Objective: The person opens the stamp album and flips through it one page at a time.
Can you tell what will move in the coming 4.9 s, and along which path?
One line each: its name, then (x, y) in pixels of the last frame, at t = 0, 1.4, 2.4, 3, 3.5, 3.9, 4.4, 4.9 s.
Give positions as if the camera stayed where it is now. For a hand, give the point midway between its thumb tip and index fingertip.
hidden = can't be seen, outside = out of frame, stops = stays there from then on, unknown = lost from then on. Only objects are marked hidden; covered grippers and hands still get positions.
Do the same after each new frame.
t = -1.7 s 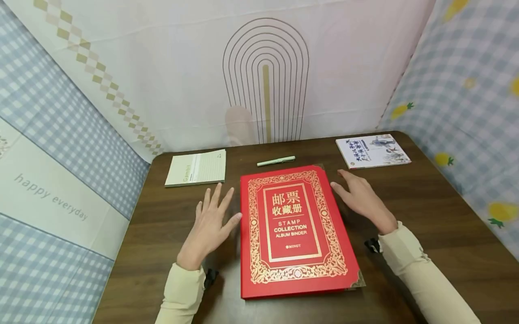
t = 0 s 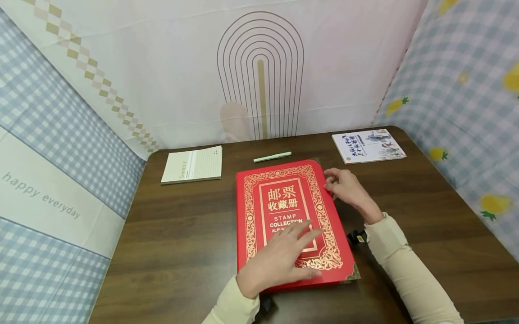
red stamp album cover: (290, 220) (286, 215) (278, 211) (265, 208) (254, 206) (246, 203) (237, 196) (215, 200)
left hand: (324, 252) (356, 272) (350, 265) (326, 261) (306, 260) (286, 254) (258, 246) (208, 245)
right hand: (325, 179) (322, 167) (315, 161) (309, 168) (305, 180) (304, 188) stops

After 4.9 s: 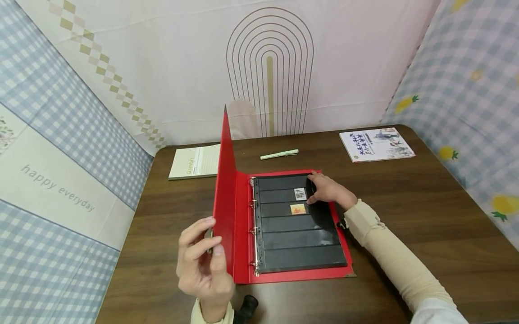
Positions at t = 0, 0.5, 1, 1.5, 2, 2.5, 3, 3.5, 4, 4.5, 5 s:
red stamp album cover: (226, 195) (208, 200) (196, 205) (188, 212) (184, 217) (182, 224) (184, 227) stops
left hand: (219, 239) (179, 245) (143, 252) (132, 245) (125, 250) (133, 256) (148, 261) (164, 254) (196, 243) (223, 235) (227, 238)

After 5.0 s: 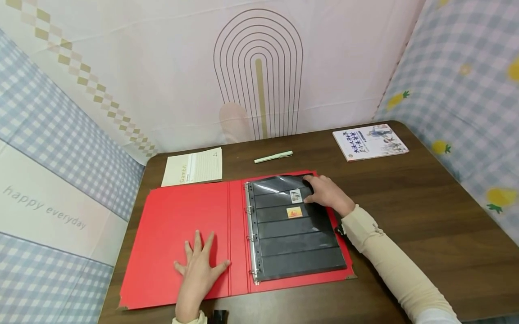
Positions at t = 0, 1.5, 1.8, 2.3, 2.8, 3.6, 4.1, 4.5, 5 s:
black album page with white and orange stamps: (294, 227) (295, 225) (295, 224) (294, 224) (295, 221) (292, 217) (285, 213) (277, 210) (266, 208)
right hand: (305, 189) (316, 182) (320, 184) (322, 190) (322, 190) (316, 180) (304, 173) (290, 169) (272, 165)

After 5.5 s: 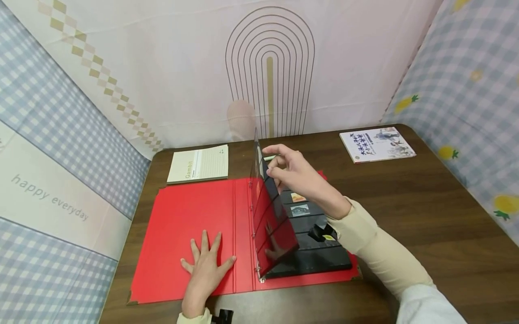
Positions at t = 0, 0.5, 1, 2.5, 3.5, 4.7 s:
black album page with white and orange stamps: (267, 207) (264, 207) (260, 211) (234, 213) (217, 221) (213, 231)
left hand: (230, 245) (226, 241) (218, 210) (223, 192) (189, 210) (182, 232)
right hand: (267, 161) (266, 160) (259, 162) (261, 167) (291, 172) (311, 181)

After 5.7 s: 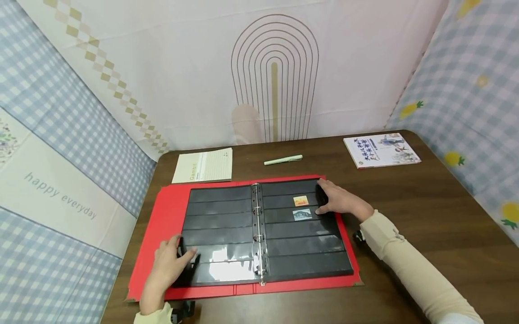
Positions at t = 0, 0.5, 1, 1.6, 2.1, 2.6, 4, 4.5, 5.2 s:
black album page with orange and blue stamps: (303, 229) (303, 229) (303, 229) (303, 228) (303, 227) (304, 226) (302, 218) (299, 214) (285, 208)
left hand: (191, 241) (193, 238) (220, 237) (229, 242) stops
right hand: (318, 195) (317, 195) (317, 197) (318, 192) (324, 187) (332, 189) (329, 183) (321, 174) (296, 162)

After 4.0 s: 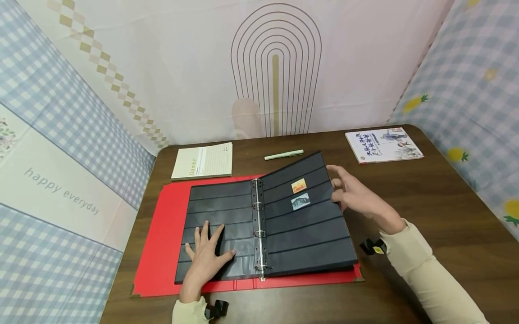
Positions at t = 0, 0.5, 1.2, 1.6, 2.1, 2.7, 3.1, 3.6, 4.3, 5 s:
black album page with orange and blue stamps: (303, 216) (300, 211) (286, 207) (277, 206) (267, 206) (261, 211) (257, 215) (247, 216) (230, 212) (220, 218)
left hand: (231, 238) (231, 238) (231, 238) (226, 236) (225, 205) (250, 186) (258, 183) (247, 186) (216, 190) (193, 201)
right hand: (330, 180) (323, 171) (297, 159) (284, 157) (271, 156) (260, 159) (254, 160) (266, 162) (297, 173) (314, 181)

